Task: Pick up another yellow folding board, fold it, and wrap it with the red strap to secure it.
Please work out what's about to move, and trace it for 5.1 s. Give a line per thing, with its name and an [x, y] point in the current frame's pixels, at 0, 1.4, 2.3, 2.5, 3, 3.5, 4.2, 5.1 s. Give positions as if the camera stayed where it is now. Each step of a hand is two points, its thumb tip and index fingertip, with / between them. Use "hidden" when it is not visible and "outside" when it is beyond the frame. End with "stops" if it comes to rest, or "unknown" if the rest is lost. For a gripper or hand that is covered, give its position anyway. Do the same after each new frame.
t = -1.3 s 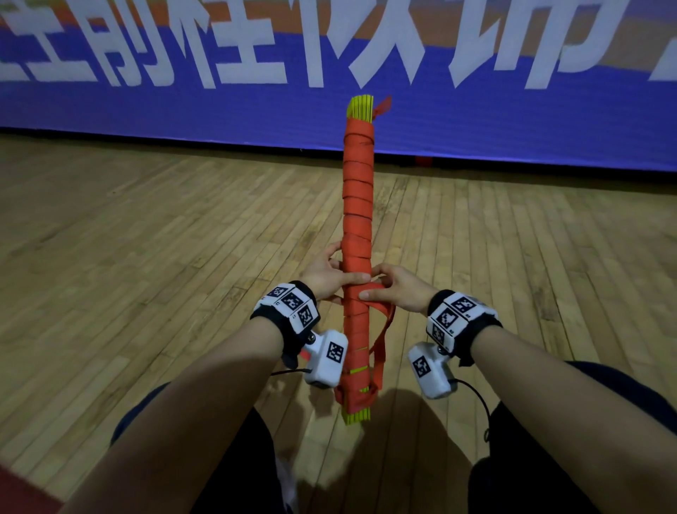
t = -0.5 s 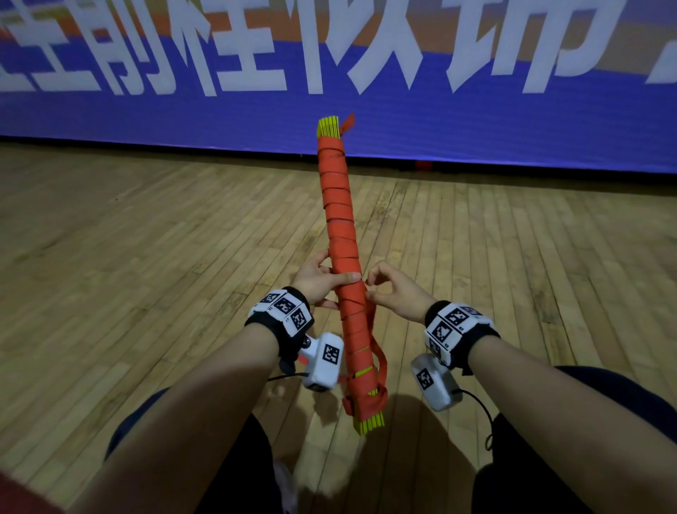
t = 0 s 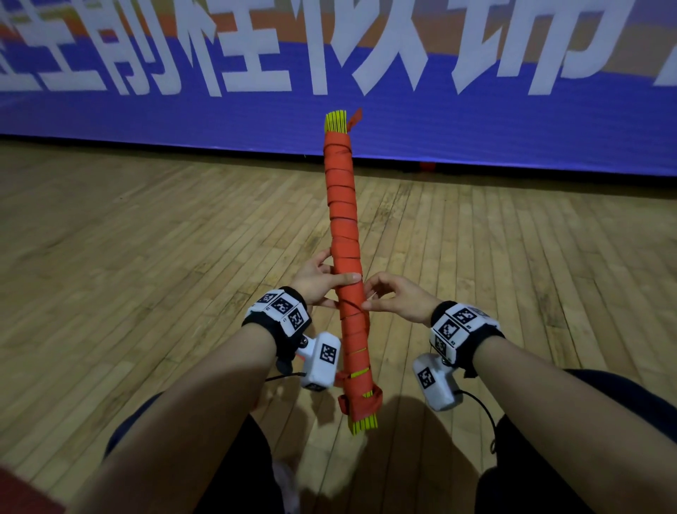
yellow folding board bundle wrapped in red strap: [348, 270] [351, 273] [356, 265] [356, 268] [351, 253] [363, 254] [363, 258] [362, 263]
left hand: [359, 278]/[334, 250] [359, 280]/[347, 262] [358, 272]/[353, 254] [355, 271]/[354, 253] [371, 273]/[349, 256] [370, 278]/[365, 261] [370, 275]/[355, 256] [378, 277]/[360, 248]
right hand: [361, 305]/[363, 295] [363, 291]/[371, 288] [367, 287]/[371, 290] [368, 286]/[361, 289] [362, 292]/[363, 292] [366, 294]/[366, 295] [364, 295]/[373, 303] [363, 297]/[374, 304]

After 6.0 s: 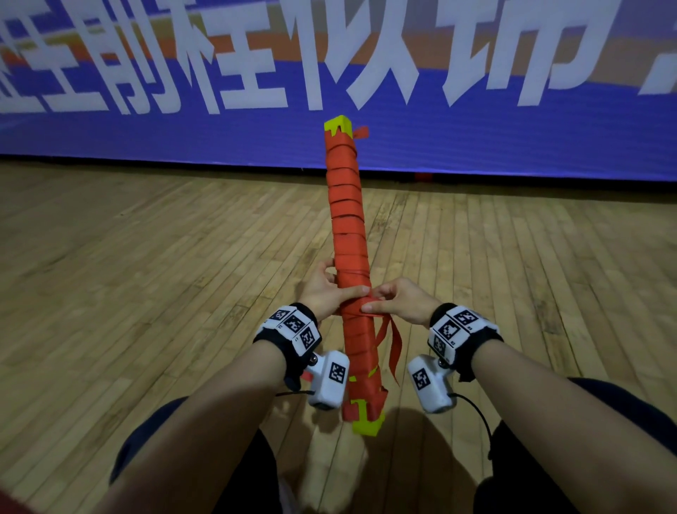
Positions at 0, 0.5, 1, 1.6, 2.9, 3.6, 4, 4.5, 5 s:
yellow folding board bundle wrapped in red strap: [352, 274] [358, 259] [364, 265] [351, 260] [359, 273] [355, 259] [372, 262] [361, 261] [354, 267]
left hand: [370, 288]/[342, 260] [365, 294]/[355, 258] [371, 293]/[357, 260] [370, 290]/[360, 264] [374, 289]/[348, 260] [365, 290]/[353, 253] [372, 291]/[360, 256] [373, 289]/[352, 255] [371, 290]/[350, 260]
right hand: [360, 308]/[363, 307] [368, 308]/[361, 302] [367, 309]/[369, 304] [366, 304]/[365, 291] [358, 304]/[370, 296] [369, 306]/[358, 293] [368, 312]/[363, 292] [368, 306]/[371, 292] [369, 307]/[367, 288]

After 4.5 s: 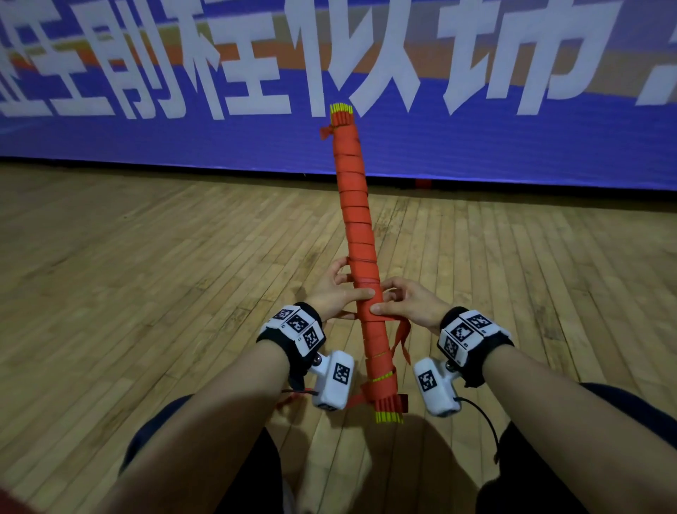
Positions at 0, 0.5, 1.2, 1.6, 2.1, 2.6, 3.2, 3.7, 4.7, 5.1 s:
yellow folding board bundle wrapped in red strap: [363, 264] [356, 270] [365, 272] [365, 272] [357, 256] [365, 265] [367, 252] [362, 251] [369, 252] [363, 243]
left hand: [375, 291]/[354, 258] [372, 292]/[352, 262] [371, 294]/[352, 263] [373, 292]/[357, 258] [375, 286]/[350, 254] [381, 294]/[358, 261] [378, 293]/[366, 259] [378, 291]/[365, 263] [382, 298]/[370, 268] [369, 296]/[357, 262]
right hand: [370, 308]/[373, 294] [371, 309]/[369, 290] [372, 305]/[372, 286] [372, 307]/[372, 291] [371, 307]/[369, 284] [375, 309]/[374, 283] [375, 307]/[372, 283] [377, 311]/[371, 285] [378, 314]/[377, 285] [383, 304]/[377, 290]

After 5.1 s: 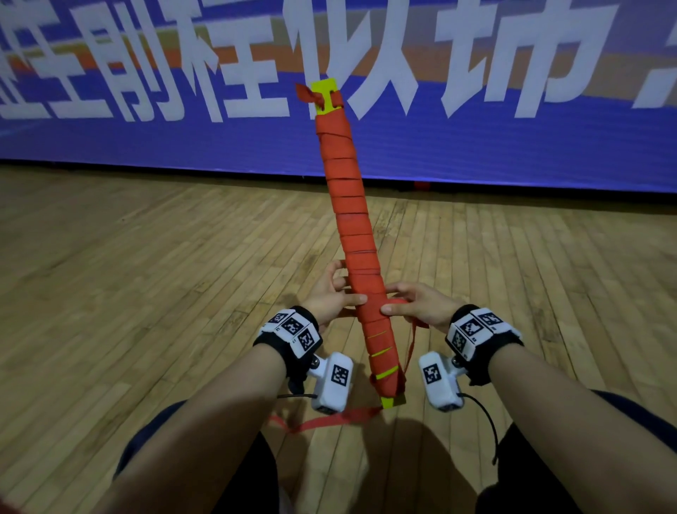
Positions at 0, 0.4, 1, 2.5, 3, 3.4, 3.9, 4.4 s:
yellow folding board bundle wrapped in red strap: [360, 247] [353, 257] [361, 265] [366, 268] [358, 259] [357, 263] [358, 266] [350, 259]
left hand: [366, 300]/[354, 266] [380, 287]/[354, 264] [378, 292]/[355, 265] [380, 303]/[365, 269] [373, 291]/[361, 264] [378, 289]/[356, 260] [371, 291]/[351, 261] [379, 294]/[353, 270]
right hand: [380, 308]/[374, 294] [369, 310]/[372, 297] [377, 311]/[375, 299] [374, 323]/[369, 315] [372, 316]/[372, 312] [366, 318]/[379, 309] [369, 320]/[365, 315] [358, 316]/[371, 308]

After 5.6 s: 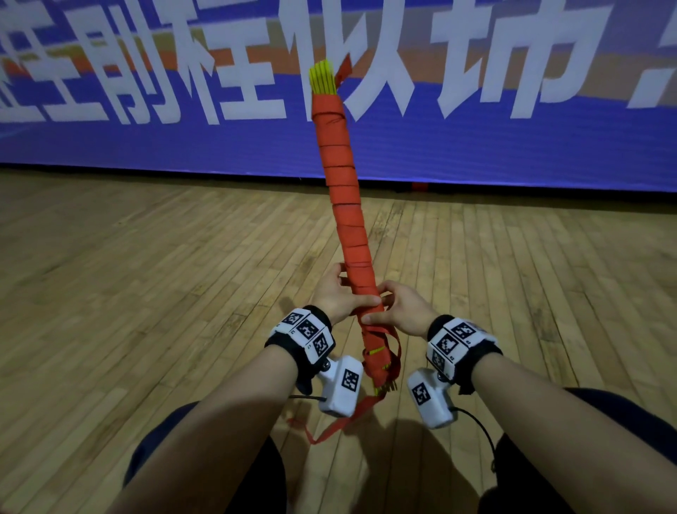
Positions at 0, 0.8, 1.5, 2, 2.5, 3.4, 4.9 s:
yellow folding board bundle wrapped in red strap: [352, 235] [340, 242] [357, 255] [363, 240] [361, 245] [358, 246] [353, 249]
left hand: [383, 300]/[359, 270] [370, 297]/[352, 271] [366, 292]/[349, 269] [370, 298]/[348, 259] [365, 299]/[345, 262] [370, 297]/[357, 266] [368, 299]/[353, 266]
right hand: [359, 319]/[369, 296] [366, 322]/[363, 294] [374, 311]/[369, 296] [359, 315]/[368, 295] [373, 316]/[378, 314] [380, 311]/[372, 303] [377, 307]/[368, 291]

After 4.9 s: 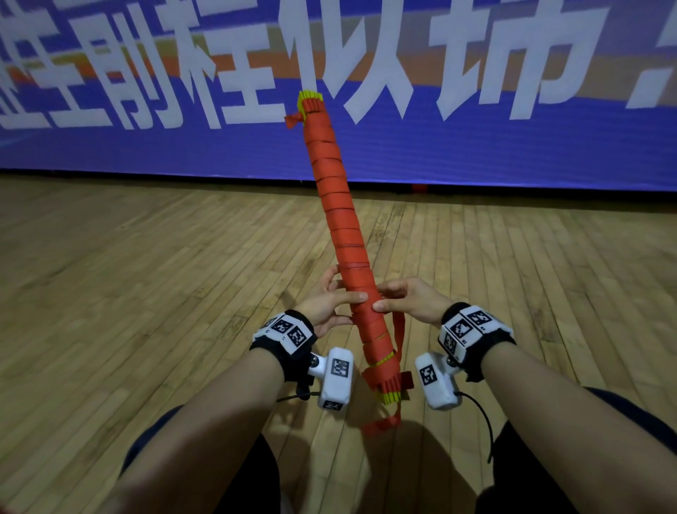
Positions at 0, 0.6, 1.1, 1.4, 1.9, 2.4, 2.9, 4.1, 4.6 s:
yellow folding board bundle wrapped in red strap: [350, 250] [355, 265] [351, 257] [351, 256] [363, 247] [359, 258] [360, 273] [354, 258] [362, 268]
left hand: [365, 299]/[351, 267] [369, 291]/[346, 269] [374, 291]/[352, 266] [372, 296]/[355, 268] [374, 303]/[369, 275] [370, 299]/[359, 273] [377, 296]/[356, 274] [372, 298]/[358, 274] [373, 304]/[371, 285]
right hand: [375, 307]/[366, 292] [368, 302]/[364, 293] [360, 308]/[367, 302] [368, 314]/[367, 303] [372, 316]/[372, 304] [375, 309]/[379, 302] [366, 316]/[371, 308] [370, 315]/[365, 302] [372, 318]/[368, 307]

